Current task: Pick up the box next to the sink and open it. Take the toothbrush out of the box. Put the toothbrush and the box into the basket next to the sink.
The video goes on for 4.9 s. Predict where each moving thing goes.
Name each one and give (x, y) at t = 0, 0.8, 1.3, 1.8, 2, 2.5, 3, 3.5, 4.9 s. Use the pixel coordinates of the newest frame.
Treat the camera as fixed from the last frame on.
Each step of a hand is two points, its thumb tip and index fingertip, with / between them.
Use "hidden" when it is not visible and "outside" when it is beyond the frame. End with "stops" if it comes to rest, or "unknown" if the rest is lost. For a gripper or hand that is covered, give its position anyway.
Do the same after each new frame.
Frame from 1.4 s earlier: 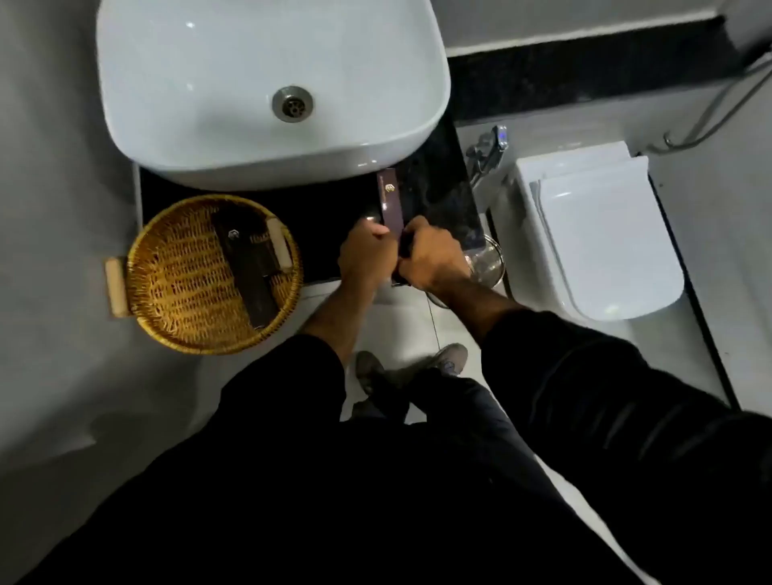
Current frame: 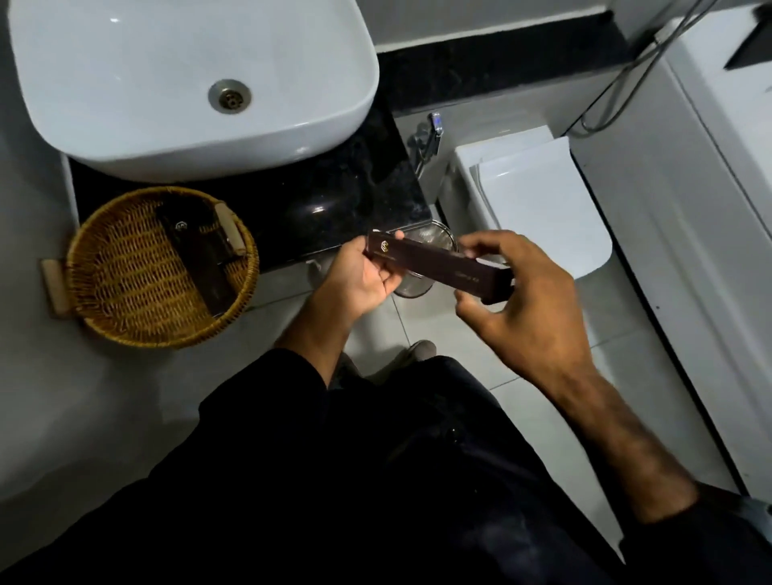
long dark brown box: (439, 265) (476, 342) (517, 271) (459, 257) (490, 261) (485, 190) (495, 144) hidden hidden
white toothbrush: hidden hidden hidden (424, 183) (416, 175) (440, 196) (455, 209) (338, 187) (165, 275)
small toothpaste tube: hidden hidden hidden hidden hidden hidden hidden (266, 176) (128, 255)
left hand: (378, 239)/(391, 237) (409, 339)/(424, 344) (459, 262)/(467, 247) (424, 116)/(424, 126) (404, 86)/(407, 96) (413, 119)/(422, 125) (427, 128)/(433, 140) (251, 138)/(278, 138) (123, 249)/(123, 253)
right hand: (459, 294)/(461, 242) (505, 425)/(540, 338) (545, 293)/(580, 220) (477, 311)/(473, 285) (478, 287)/(480, 272) (474, 214)/(483, 198) (448, 151)/(450, 178) (319, 170)/(314, 176) (153, 253)/(162, 252)

